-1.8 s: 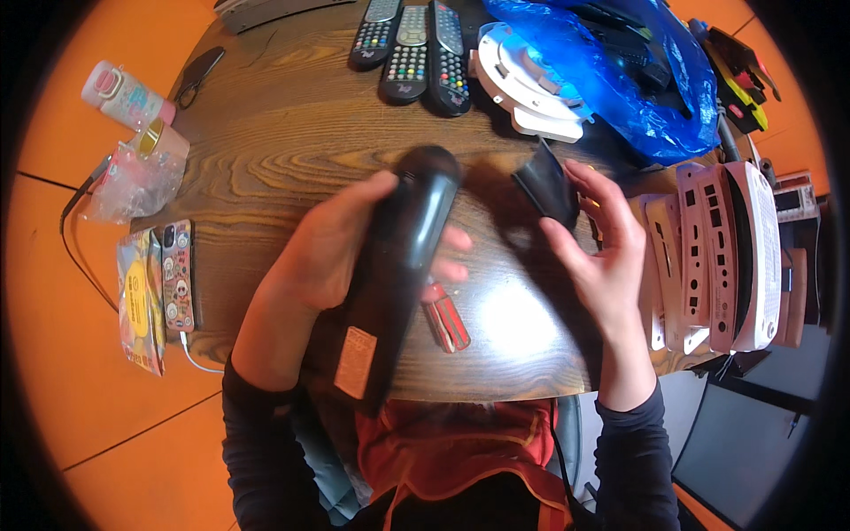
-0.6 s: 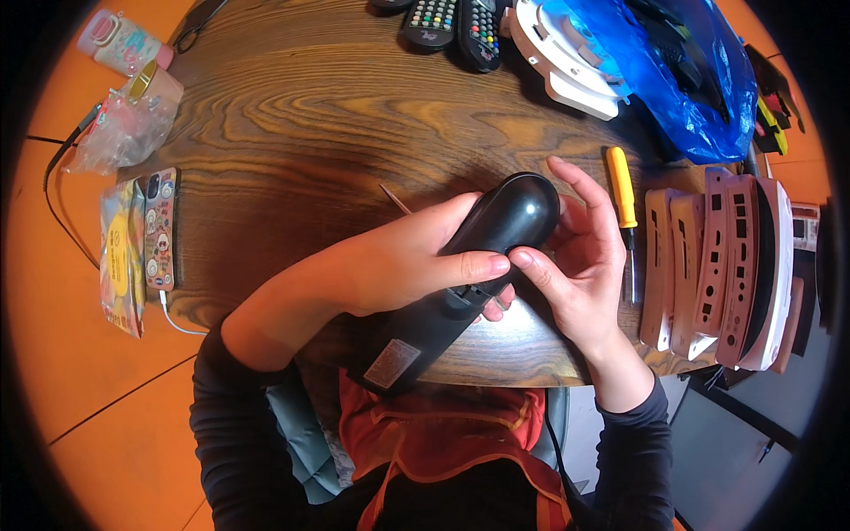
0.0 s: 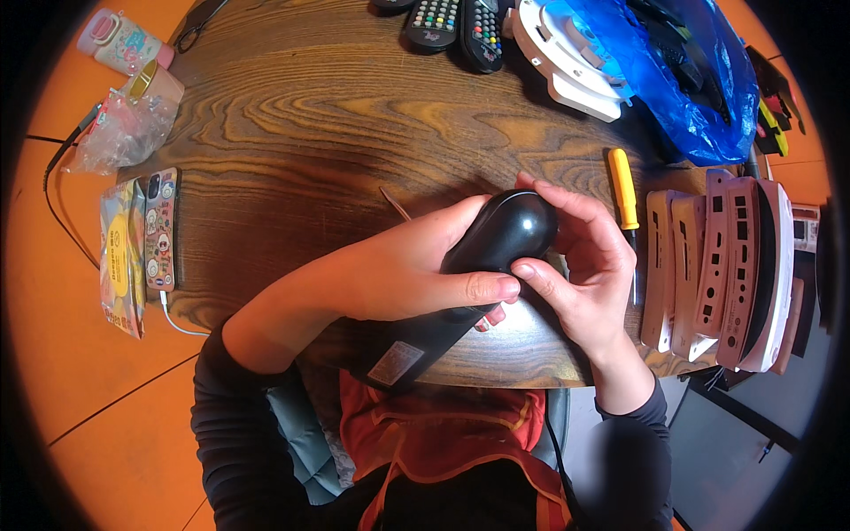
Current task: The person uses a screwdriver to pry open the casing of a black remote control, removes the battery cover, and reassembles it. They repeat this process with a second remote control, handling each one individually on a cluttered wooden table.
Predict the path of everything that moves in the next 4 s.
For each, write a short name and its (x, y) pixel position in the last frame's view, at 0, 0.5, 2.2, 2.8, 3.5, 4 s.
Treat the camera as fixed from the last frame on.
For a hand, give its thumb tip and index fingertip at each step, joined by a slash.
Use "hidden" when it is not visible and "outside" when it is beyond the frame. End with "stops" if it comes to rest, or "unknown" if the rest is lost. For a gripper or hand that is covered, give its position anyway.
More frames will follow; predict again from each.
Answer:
glossy black remote with white label: (454, 295) (456, 288) (422, 120) (406, 122) (423, 139) (429, 159)
glossy black battery cover: (505, 243) (516, 238) (494, 212) (508, 225) (510, 259) (495, 286)
left hand: (509, 288)/(528, 227) (518, 273)/(527, 255) (460, 181)/(459, 92) (423, 131)/(431, 67) (475, 234)/(478, 104) (468, 276)/(500, 139)
right hand: (512, 267)/(537, 186) (520, 270)/(555, 181) (487, 289)/(483, 217) (501, 308)/(517, 216) (492, 331)/(499, 241) (484, 341)/(487, 267)

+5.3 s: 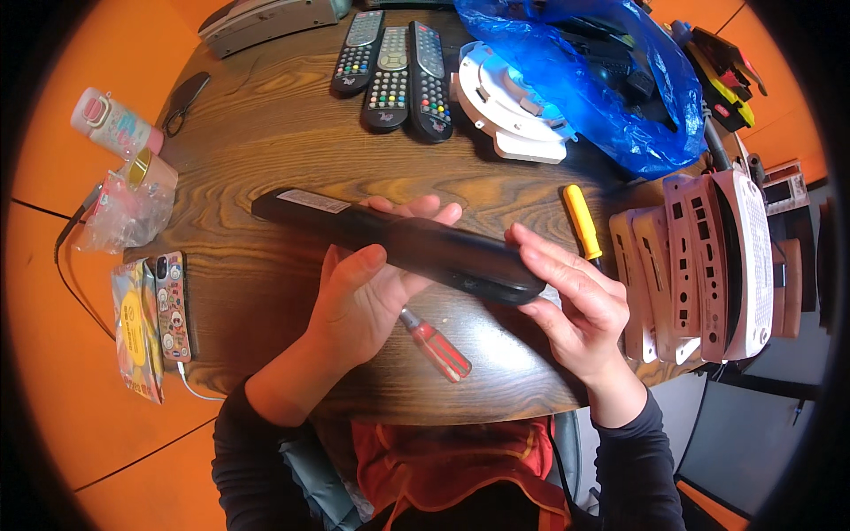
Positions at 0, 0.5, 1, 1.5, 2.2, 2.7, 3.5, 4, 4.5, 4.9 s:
glossy black remote with white label: (405, 244) (416, 258) (406, 261) (390, 257) (387, 272) (386, 315) (430, 76) (419, 72) stops
glossy black battery cover: (489, 262) (499, 285) (494, 288) (485, 298) (484, 274) (484, 325) hidden hidden hidden hidden
left hand: (380, 250)/(393, 198) (401, 271)/(423, 209) (415, 284)/(420, 211) (422, 295)/(408, 191) (445, 314)/(437, 238) (456, 356)/(450, 290) (363, 197)/(377, 163) (370, 198)/(384, 171) (392, 202)/(408, 183) (382, 196)/(404, 186)
right hand: (508, 312)/(522, 244) (500, 321)/(509, 264) (508, 335)/(498, 282) (510, 334)/(484, 301) (510, 307)/(509, 225) (506, 353)/(508, 296) (486, 140)/(492, 85) (515, 40)/(523, 25) (622, 82)/(621, 81) (612, 85)/(611, 86)

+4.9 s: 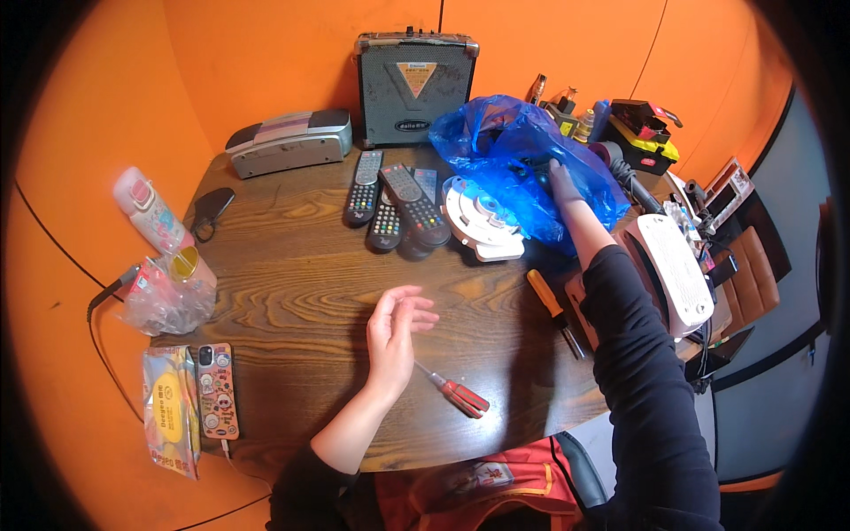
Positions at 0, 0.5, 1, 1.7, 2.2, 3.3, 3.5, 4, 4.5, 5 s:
worn matte black remote: hidden (542, 152) (418, 293) (433, 336) (422, 343) (475, 335) (471, 337) (354, 272) (386, 311) (396, 337)
matte black battery cover: hidden hidden (455, 318) hidden hidden (479, 308) (476, 308) (338, 241) (381, 282) (393, 306)
red-handled screwdriver: (445, 385) (445, 385) (445, 385) (445, 385) (445, 385) (445, 385) (445, 385) (444, 382) (479, 338) (466, 344)
left hand: (407, 297)/(418, 290) (413, 295)/(431, 297) (410, 304)/(419, 264) (471, 353)/(464, 311) (463, 354)/(448, 316) (481, 357)/(480, 338) (476, 347)/(483, 339) (363, 287)/(339, 245) (349, 276)/(372, 250) (370, 276)/(385, 267)
right hand: (552, 182)/(551, 183) (540, 178)/(542, 172) (477, 354)/(488, 313) (458, 345)/(477, 319) (451, 350)/(473, 328) (471, 320)/(490, 263) (488, 294)/(475, 259) (453, 405)/(441, 355) (482, 347)/(470, 321) (483, 354)/(468, 340)

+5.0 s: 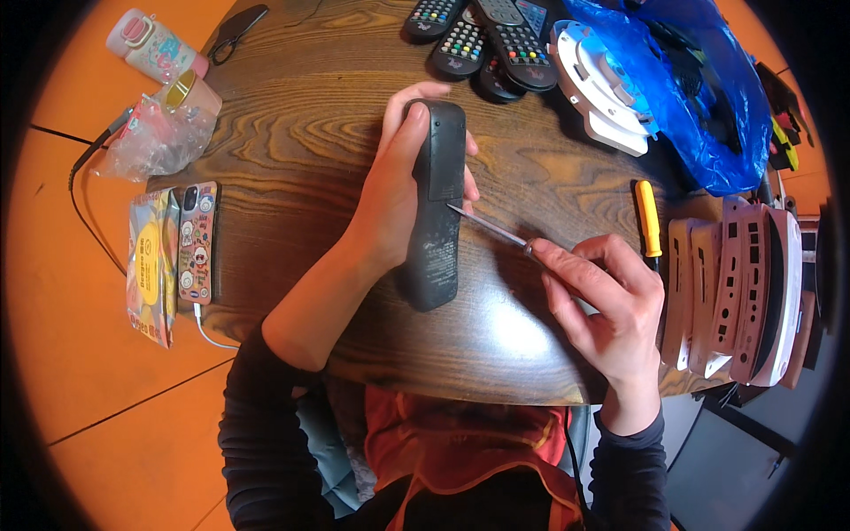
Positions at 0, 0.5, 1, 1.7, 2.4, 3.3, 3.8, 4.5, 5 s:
worn matte black remote: (436, 206) (436, 215) (434, 220) (432, 218) (432, 214) (443, 238) (509, 184) (463, 141) (428, 138)
matte black battery cover: (445, 157) (453, 164) (453, 168) (453, 167) (441, 155) (460, 103) stops
red-handled screwdriver: (539, 254) (536, 251) (536, 230) (530, 245) (528, 246) (548, 185) (555, 191) (566, 200) (566, 200)
left hand: (417, 101)/(447, 97) (435, 111)/(470, 117) (437, 118)/(474, 129) (429, 116)/(473, 120) (405, 112)/(444, 101) (430, 121)/(499, 123) (494, 169)/(510, 149) (451, 145)/(475, 103) (368, 112)/(445, 116)
right hand: (554, 274)/(543, 248) (553, 273)/(538, 244) (563, 246)/(549, 221) (543, 264)/(532, 238) (543, 263)/(526, 241) (557, 217)/(553, 184) (614, 190)/(615, 155) (612, 221)/(633, 173) (638, 228)/(646, 175)

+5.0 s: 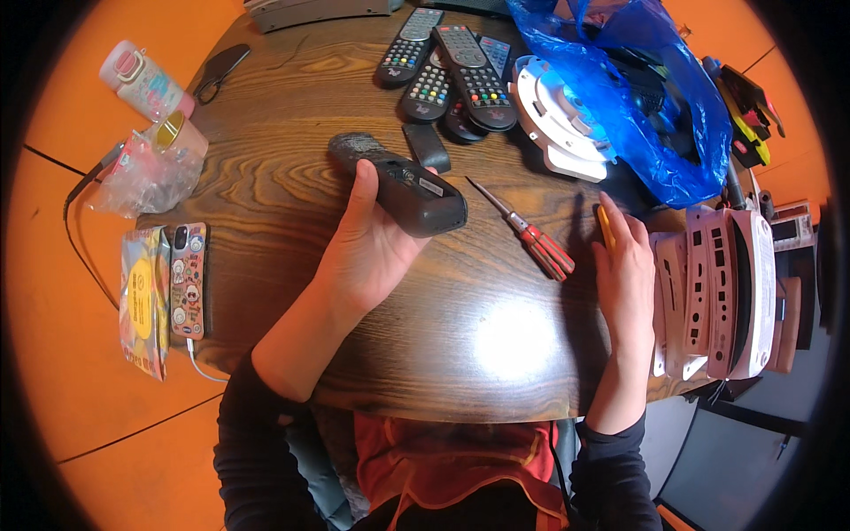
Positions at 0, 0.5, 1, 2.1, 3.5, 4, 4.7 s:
worn matte black remote: (398, 183) (408, 189) (439, 221) (339, 141) (325, 140) (311, 140) (313, 139)
matte black battery cover: (428, 147) (428, 147) (428, 147) (425, 146) (373, 176) stops
left hand: (344, 162)/(413, 162) (386, 185)/(428, 157) (462, 242)/(474, 205) (303, 139)/(343, 102) (370, 148)/(331, 107) (373, 151)/(325, 100) (377, 152)/(327, 102)
right hand: (604, 247)/(608, 197) (558, 238)/(584, 185) (496, 280)/(512, 247) (440, 183)/(442, 152) (400, 194)/(414, 156) (393, 212)/(397, 157) (398, 217)/(391, 170)

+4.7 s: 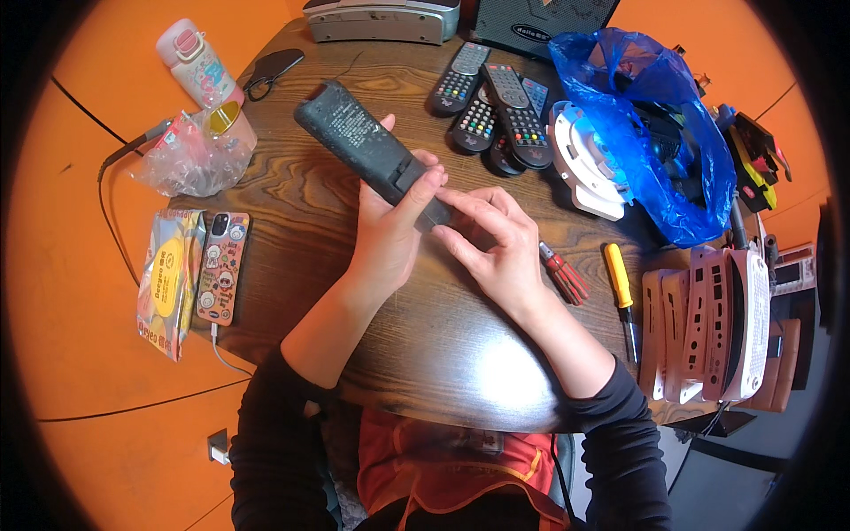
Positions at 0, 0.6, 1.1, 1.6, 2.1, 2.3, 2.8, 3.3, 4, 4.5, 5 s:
worn matte black remote: (375, 153) (385, 153) (396, 150) (383, 158) (370, 155) (377, 157) (379, 157) (400, 169) (464, 209) (470, 217) (424, 234)
matte black battery cover: (425, 196) (426, 193) (431, 199) (422, 204) (417, 189) (423, 193) (426, 194) (443, 212) (508, 261) (519, 260) (444, 284)
left hand: (435, 174)/(389, 121) (411, 157)/(404, 128) (419, 163)/(426, 144) (416, 164)/(379, 104) (397, 155)/(353, 102) (400, 161)/(356, 104) (406, 161)/(366, 99) (423, 176)/(390, 115) (481, 258)/(480, 158) (486, 241)/(480, 173) (365, 165)/(407, 138)
right hand: (442, 234)/(443, 191) (441, 222)/(447, 170) (445, 226)/(444, 213) (451, 222)/(434, 205) (443, 415)/(368, 400) (446, 423)/(374, 408) (463, 443)/(398, 422) (491, 299)/(474, 250) (493, 329)/(499, 285) (508, 315)/(518, 262) (461, 328)/(459, 272)

